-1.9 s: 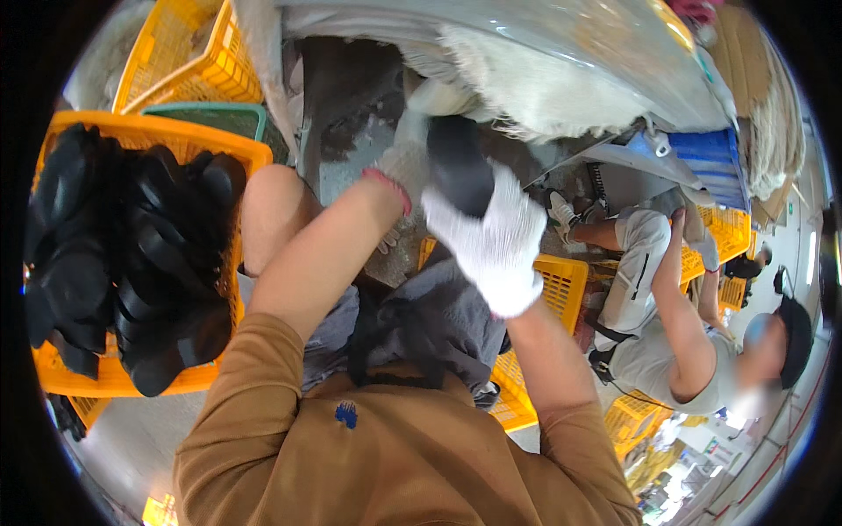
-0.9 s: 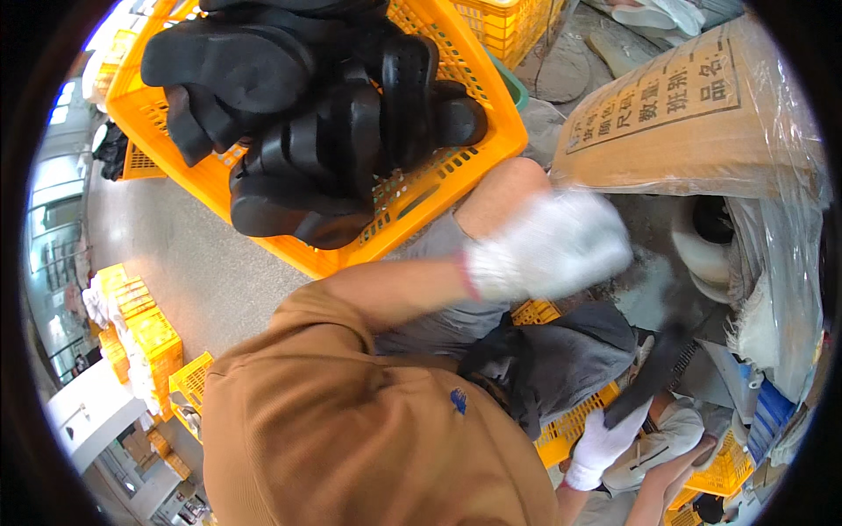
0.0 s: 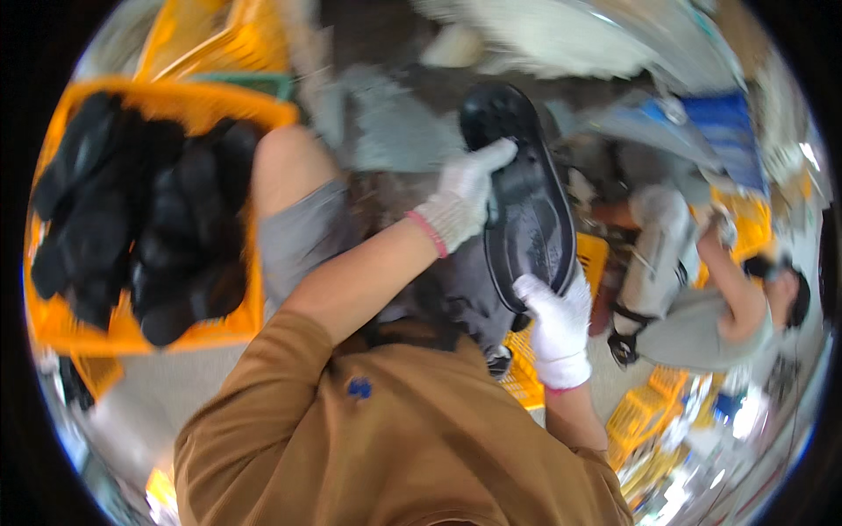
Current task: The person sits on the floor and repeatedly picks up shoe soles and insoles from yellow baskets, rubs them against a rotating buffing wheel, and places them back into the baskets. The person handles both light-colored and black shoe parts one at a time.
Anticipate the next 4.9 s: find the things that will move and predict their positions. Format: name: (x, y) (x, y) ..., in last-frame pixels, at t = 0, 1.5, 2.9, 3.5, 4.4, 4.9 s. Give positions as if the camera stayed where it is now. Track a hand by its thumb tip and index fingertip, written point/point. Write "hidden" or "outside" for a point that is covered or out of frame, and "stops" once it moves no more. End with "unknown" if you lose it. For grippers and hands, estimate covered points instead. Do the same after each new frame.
black shoe sole: (521, 197) (493, 141) (467, 173) (580, 241) hidden hidden
black shoe sole: hidden hidden (217, 180) (165, 214) (557, 184) (514, 141)
left hand: (509, 146)/(520, 150) (463, 86)/(504, 101) (444, 86)/(468, 88) (222, 140)/(192, 147) (525, 121)/(538, 127) (490, 118)/(479, 126)
right hand: (525, 279)/(539, 244) (489, 194)/(487, 147) (415, 124)/(435, 114) (553, 278)/(580, 246) (549, 249)/(569, 219) (502, 115)/(525, 97)

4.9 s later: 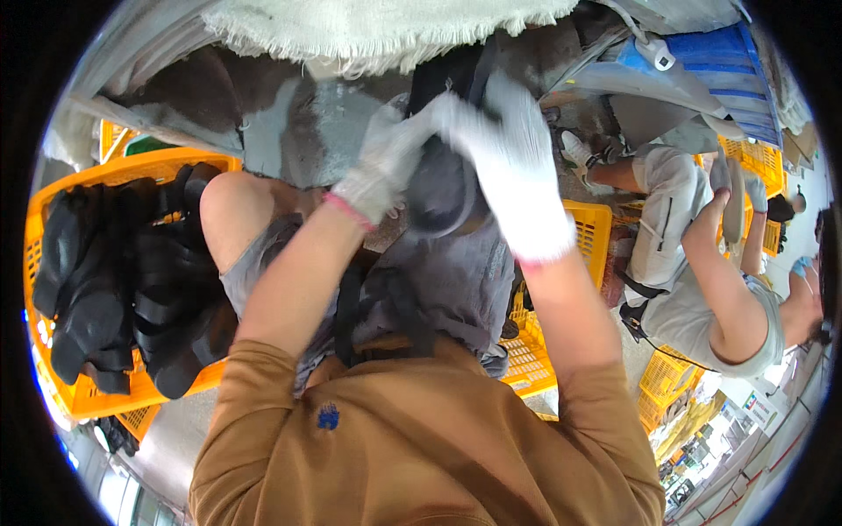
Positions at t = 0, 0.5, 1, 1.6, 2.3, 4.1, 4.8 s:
black shoe sole: (445, 151) (456, 130) (375, 176) (352, 149) (361, 165) hidden hidden
black shoe sole: (195, 348) (195, 348) (195, 348) (195, 348) (195, 348) (236, 335) (546, 149)
left hand: (438, 109)/(435, 117) (458, 124)/(425, 110) (350, 67)/(416, 84) (357, 36)/(414, 35) (363, 79)/(404, 76) (240, 318)/(247, 283) (497, 71)/(520, 82)
right hand: (439, 111)/(470, 78) (474, 50)/(480, 41) (419, 225)/(412, 183) (336, 147)/(354, 104) (340, 213)/(364, 108) (443, 258)/(440, 223) (543, 216)/(583, 156)

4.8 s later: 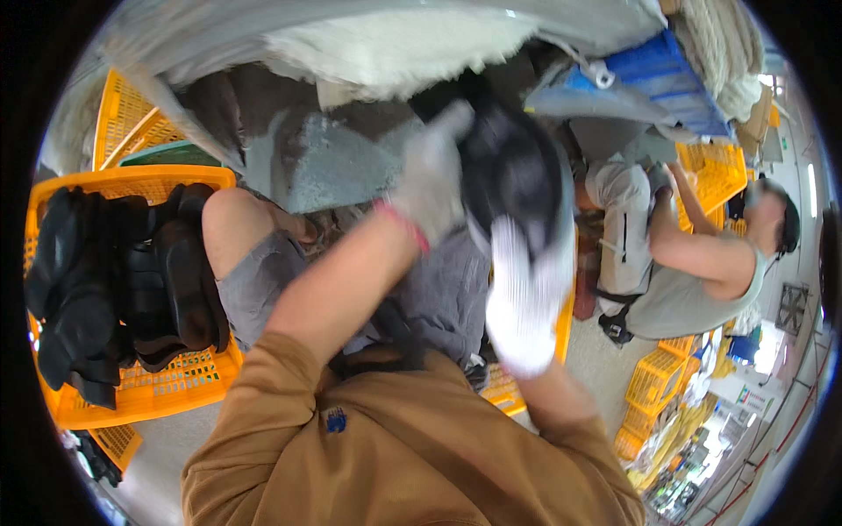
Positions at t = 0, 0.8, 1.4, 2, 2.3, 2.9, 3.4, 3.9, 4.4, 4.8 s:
black shoe sole: (503, 164) (432, 95) (413, 162) (391, 195) (390, 190) (392, 181) (534, 260) hidden hidden hidden
black shoe sole: (187, 283) (187, 283) (187, 283) (187, 283) (187, 283) (187, 283) (177, 268) (288, 215) (498, 194) (387, 170)
left hand: (461, 103)/(482, 112) (406, 83)/(385, 86) (389, 106)/(426, 118) (353, 97)/(405, 108) (353, 95)/(397, 91) (351, 102)/(394, 91) (193, 266)/(161, 261) (282, 246)/(259, 217) (443, 117)/(460, 111) (391, 142)/(380, 133)
right hand: (502, 216)/(534, 166) (458, 109)/(492, 83) (426, 226)/(411, 175) (344, 204)/(369, 129) (355, 230)/(369, 162) (322, 202)/(349, 134) (520, 291)/(531, 256) (395, 318)/(372, 289) (491, 254)/(521, 204) (424, 105)/(434, 91)

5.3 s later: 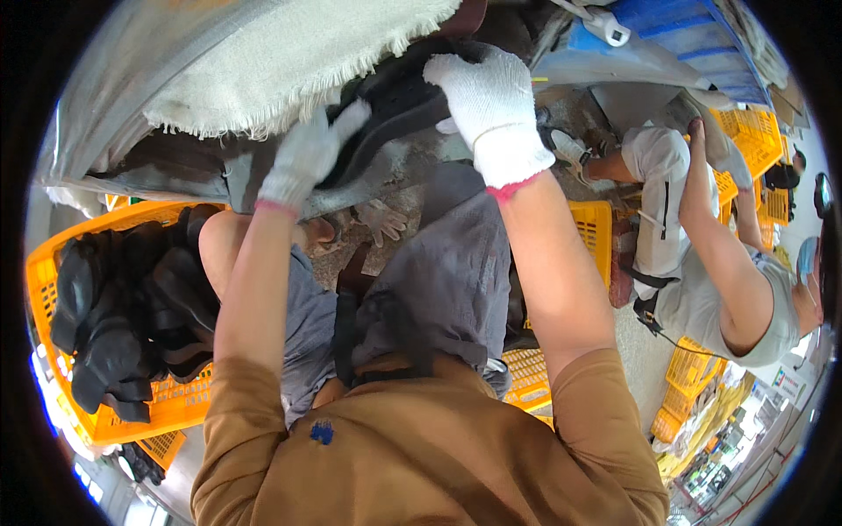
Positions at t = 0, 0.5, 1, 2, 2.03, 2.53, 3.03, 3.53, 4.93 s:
black shoe sole: (392, 112) (404, 151) (402, 213) (361, 154) (369, 155) (545, 296) hidden hidden hidden
black shoe sole: (187, 289) (187, 289) (187, 289) (187, 289) (187, 289) (188, 284) (397, 240) (372, 151) (354, 125)
left hand: (389, 102)/(360, 99) (376, 109)/(424, 116) (330, 101)/(379, 101) (326, 96)/(374, 77) (327, 90)/(374, 71) (191, 281)/(166, 287) (345, 198)/(356, 189) (361, 140)/(349, 136) (353, 102)/(358, 89)
right hand: (429, 74)/(449, 59) (426, 225)/(416, 178) (319, 189)/(334, 145) (301, 205)/(319, 148) (305, 203)/(318, 150) (547, 274)/(557, 236) (446, 305)/(454, 254) (409, 83)/(421, 72) (337, 148)/(350, 124)

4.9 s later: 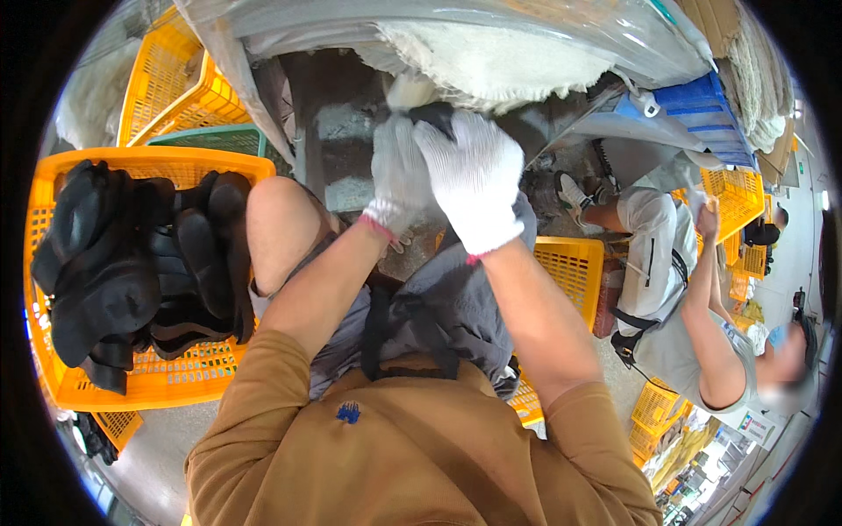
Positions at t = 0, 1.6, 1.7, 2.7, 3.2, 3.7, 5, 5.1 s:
black shoe sole: (434, 131) (556, 268) (561, 283) hidden hidden hidden hidden hidden
black shoe sole: (103, 305) (103, 305) (103, 305) (525, 226) (422, 176) (438, 132) (448, 187) (452, 196)
left hand: (432, 112)/(432, 102) (294, 191)/(279, 181) (244, 207)/(225, 204) (505, 169)/(511, 169) (441, 157)/(415, 153) (461, 109)/(429, 107) (383, 82)/(436, 81) (395, 101)/(441, 101)
right hand: (422, 147)/(436, 130) (546, 318)/(556, 293) (550, 326)/(560, 303) (526, 297)/(560, 257) (487, 112)/(493, 105) (502, 111)/(506, 98) (399, 183)/(406, 148) (413, 242)/(442, 175)

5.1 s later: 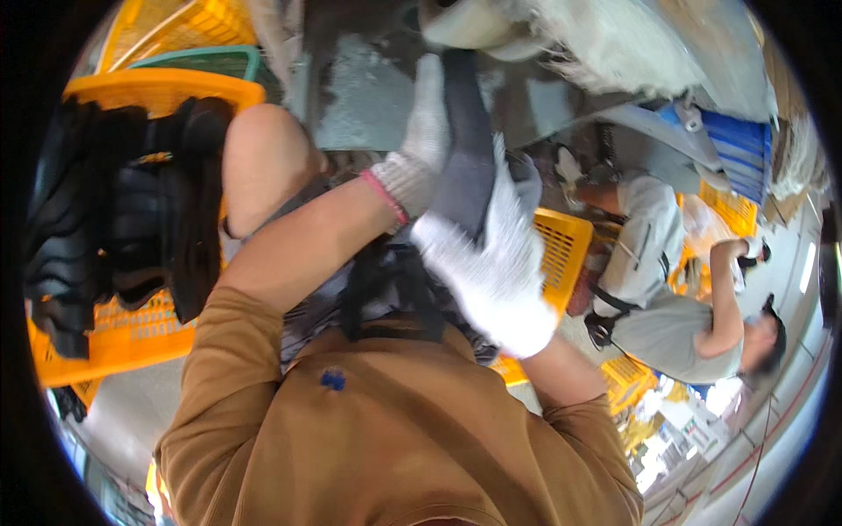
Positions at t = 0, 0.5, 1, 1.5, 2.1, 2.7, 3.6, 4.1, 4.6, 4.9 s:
black shoe sole: (463, 151) (456, 164) (534, 225) hidden hidden hidden hidden hidden hidden hidden
black shoe sole: (187, 237) (187, 237) (187, 237) (308, 207) (357, 289) (540, 189) (505, 62) (534, 109) (443, 176) (451, 136)
black shoe sole: (210, 224) (210, 224) (210, 224) (270, 158) (287, 218) (186, 213) stops
left hand: (422, 37)/(471, 48) (415, 54)/(450, 55) (284, 156)/(268, 139) (300, 296)/(303, 274) (243, 257)/(213, 221) (523, 115)/(534, 117) (494, 37)/(469, 39) (524, 90)/(535, 99) (427, 42)/(461, 57) (428, 11)/(474, 33)
right hand: (425, 201)/(468, 130) (406, 124)/(446, 84) (530, 269)/(554, 223) (477, 251)/(472, 149) (454, 272)/(447, 238) (549, 272)/(580, 239) (552, 83)/(576, 66) (543, 184)/(544, 142) (442, 88)/(453, 77) (421, 137)/(428, 87)

